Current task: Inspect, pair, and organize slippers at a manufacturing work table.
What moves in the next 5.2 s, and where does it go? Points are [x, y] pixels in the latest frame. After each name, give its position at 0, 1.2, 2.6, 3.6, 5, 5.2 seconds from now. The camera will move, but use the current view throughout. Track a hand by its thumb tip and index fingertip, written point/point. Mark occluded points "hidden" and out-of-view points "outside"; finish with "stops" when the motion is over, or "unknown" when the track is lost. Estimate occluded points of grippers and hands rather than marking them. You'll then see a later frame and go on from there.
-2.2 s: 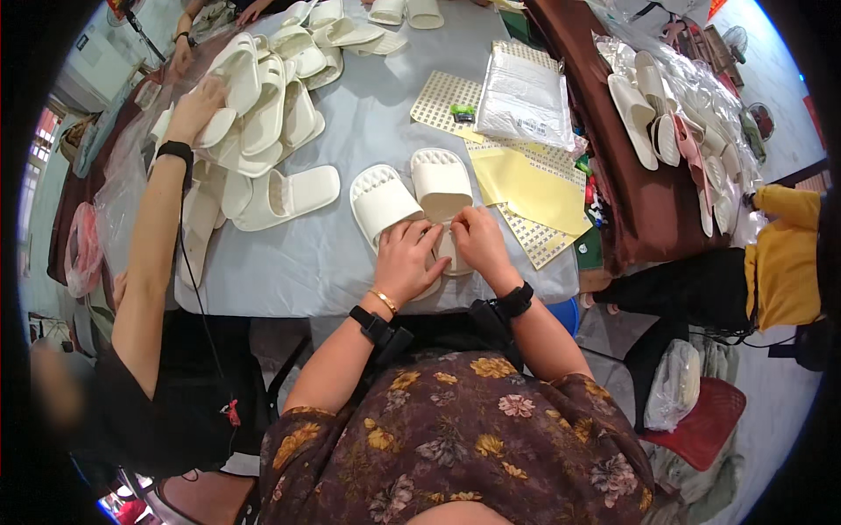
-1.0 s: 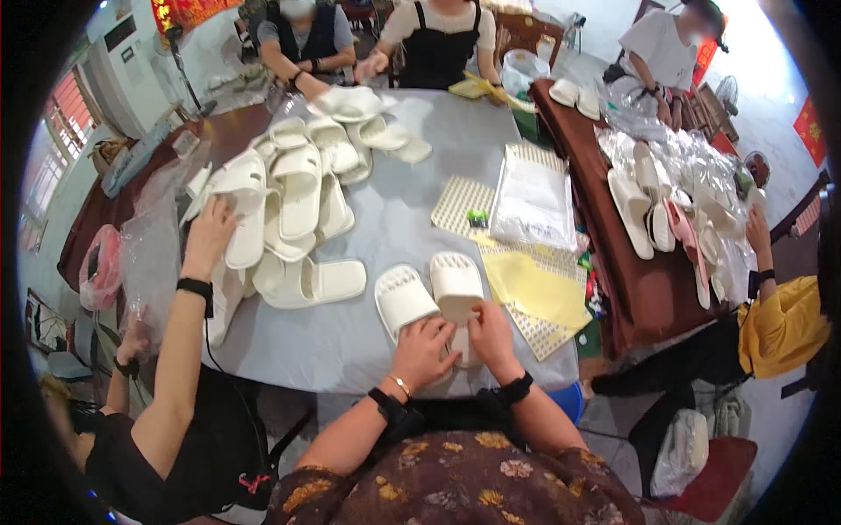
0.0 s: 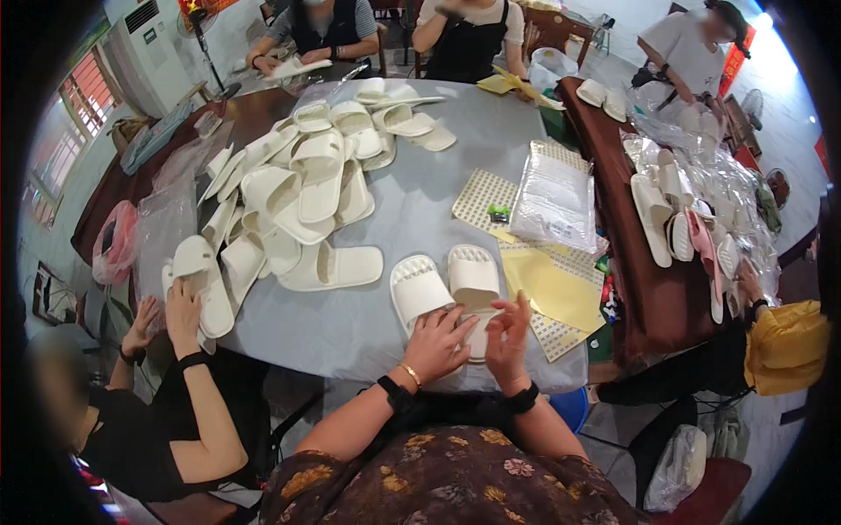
pair of white slippers: [448, 294] [448, 294] [448, 294] [448, 295] [346, 197] [291, 159]
left hand: [467, 346]/[473, 319] [468, 345]/[475, 319] [467, 346]/[473, 319] [466, 340]/[474, 314] [384, 225]/[348, 192] [320, 193]/[296, 171]
right hand: [490, 322]/[508, 296] [499, 322]/[496, 324] [625, 477]/[740, 455] [483, 351]/[497, 320] [479, 360]/[493, 328] [480, 359]/[492, 330]

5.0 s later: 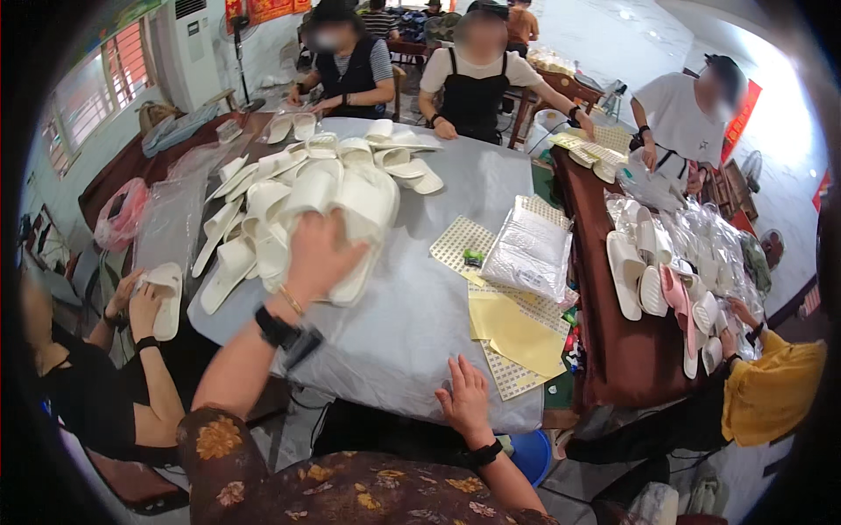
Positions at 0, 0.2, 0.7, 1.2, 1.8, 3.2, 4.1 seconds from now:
pair of white slippers: [336, 220] [295, 178] [308, 190] stops
white slipper, left foot: hidden hidden hidden [647, 282] [657, 263] [449, 388] [388, 353]
white slipper, right foot: hidden hidden hidden [672, 290] [697, 247] [430, 320] [431, 363]
left hand: [362, 247]/[336, 214] [313, 211]/[297, 188] [347, 321]/[336, 292] [369, 384]/[365, 360] [385, 388]/[383, 362] [415, 405]/[426, 371] [383, 357]/[390, 341]
right hand: [436, 391]/[453, 362] [437, 390]/[452, 364] [583, 339]/[590, 328] [630, 296]/[656, 285] [706, 254]/[712, 250] [498, 309]/[482, 291] [475, 313]/[446, 315]

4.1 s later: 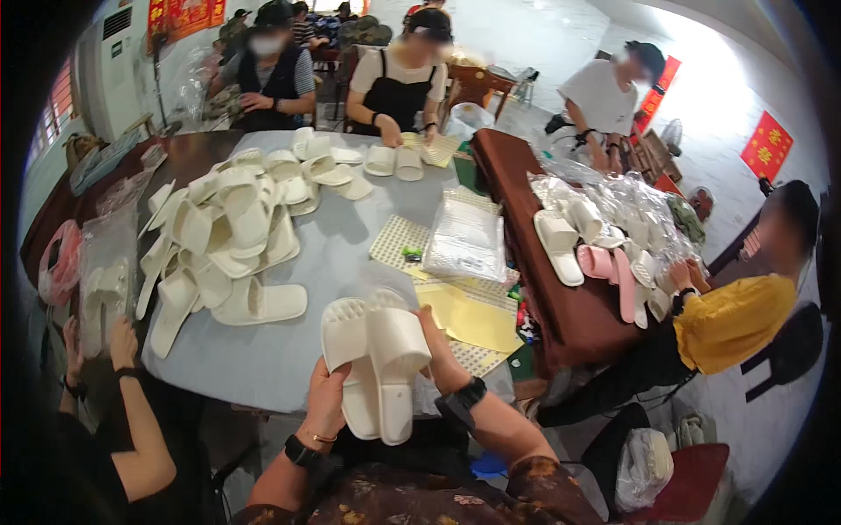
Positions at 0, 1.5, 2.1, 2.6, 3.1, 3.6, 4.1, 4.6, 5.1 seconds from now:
white slipper, left foot: [351, 361] [349, 362] [338, 330] stops
white slipper, right foot: [397, 361] [402, 344] [391, 332] stops
left hand: [349, 365]/[352, 348] [341, 359]/[324, 337] [369, 375]/[369, 350] [389, 381]/[384, 352] stops
right hand: [427, 306]/[399, 313] [415, 356]/[429, 332] [408, 353]/[411, 340] [399, 357]/[399, 354] [399, 358]/[398, 354] [401, 360]/[401, 354] [398, 354]/[399, 352] [401, 351]/[403, 349] [400, 346]/[402, 342]

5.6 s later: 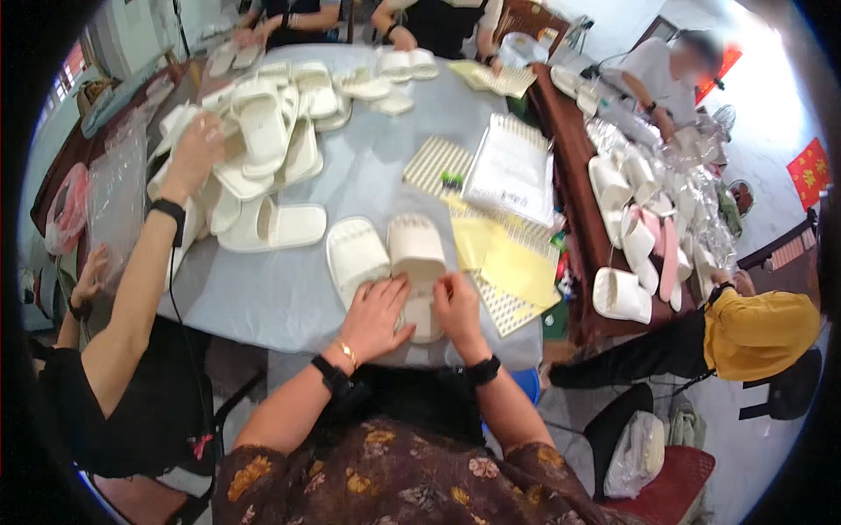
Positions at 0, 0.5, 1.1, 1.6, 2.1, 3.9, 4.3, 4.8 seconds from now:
white slipper, left foot: [359, 257] [359, 257] [355, 258] [257, 180] [287, 204] [233, 96] stops
white slipper, right foot: [418, 262] [418, 262] [411, 268] [321, 192] [345, 233] [257, 108] stops
white slipper, left foot: [622, 294] [622, 294] [622, 294] [622, 294] [622, 294] [557, 270] [368, 314] [388, 295]
white slipper, right foot: [639, 249] [639, 249] [639, 249] [639, 249] [639, 249] [600, 226] [391, 272] [388, 261]
left hand: [411, 327]/[408, 285] [411, 323]/[414, 293] [416, 289]/[390, 271] [339, 210]/[301, 194] [353, 236]/[319, 214] [412, 343]/[402, 297] [382, 325]/[381, 293] [368, 289]/[377, 279]
right hand: [437, 284]/[440, 280] [433, 294]/[439, 286] [439, 289]/[443, 284] [439, 289]/[441, 284] [439, 288]/[440, 286] [587, 280]/[588, 250] [404, 311]/[409, 279] [417, 319]/[421, 299]

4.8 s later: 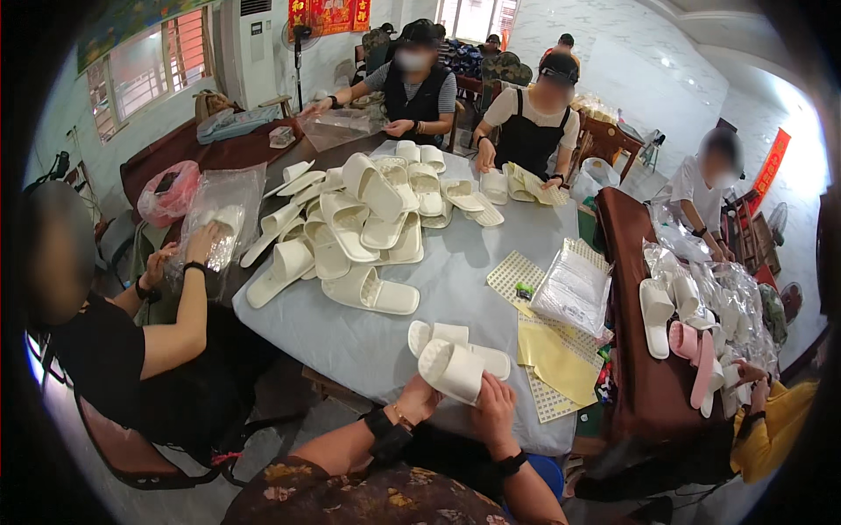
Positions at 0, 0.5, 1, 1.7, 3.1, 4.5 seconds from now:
white slipper, left foot: [453, 371] [445, 361] [435, 363] [430, 357] [441, 339] [441, 339]
white slipper, right foot: [460, 345] [498, 353] [490, 350] [505, 345] [486, 355] [486, 355]
left hand: [438, 363]/[447, 357] [426, 351]/[432, 354] [433, 362]/[423, 339] [425, 364]/[416, 339] [459, 390]/[473, 373] [458, 391]/[470, 369]
right hand: [473, 394]/[481, 378] [494, 374]/[510, 357] [480, 380]/[507, 357] [508, 379]/[523, 352] [485, 388]/[487, 386] [493, 387]/[495, 384]

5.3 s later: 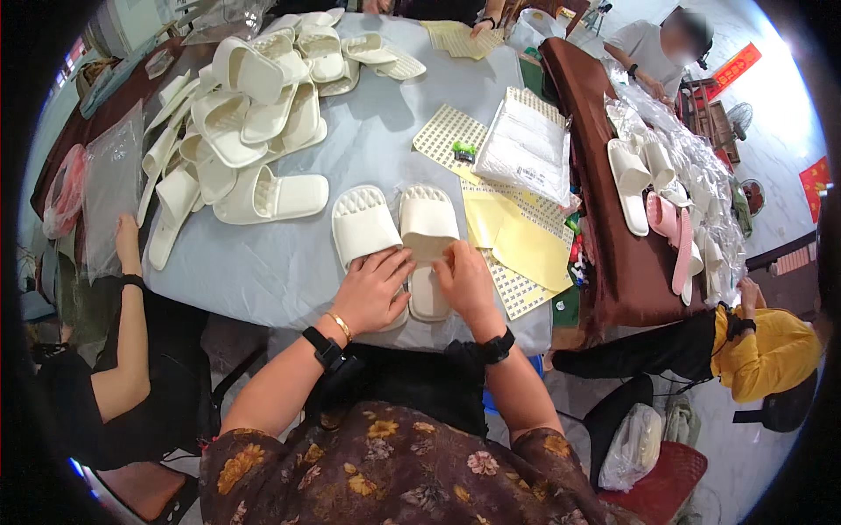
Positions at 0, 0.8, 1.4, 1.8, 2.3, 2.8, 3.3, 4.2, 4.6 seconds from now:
white slipper, left foot: [367, 234] [367, 234] [368, 242] [235, 79] [233, 73] stops
white slipper, right foot: [430, 239] [430, 239] [425, 254] [300, 80] [266, 76] stops
white slipper, left foot: [629, 182] [629, 182] [629, 182] [629, 182] [629, 182] [629, 182] [622, 182] [580, 158] [332, 248]
white slipper, right foot: [661, 168] [661, 168] [661, 168] [661, 168] [661, 168] [661, 168] [661, 168] [524, 199] [401, 242]
left hand: [405, 297]/[411, 265] [410, 288]/[411, 265] [434, 277]/[404, 246] [320, 114]/[282, 96] [372, 277]/[360, 245] [374, 295]/[365, 269] [382, 299]/[372, 272] [384, 293]/[379, 247] [328, 266]/[325, 248]
right hand: [443, 263]/[448, 258] [459, 277]/[462, 271] [456, 277]/[460, 269] [456, 277]/[458, 269] [464, 275]/[465, 268] [614, 251]/[619, 246] [626, 216]/[644, 224] [603, 271]/[593, 240] [422, 278]/[440, 261]

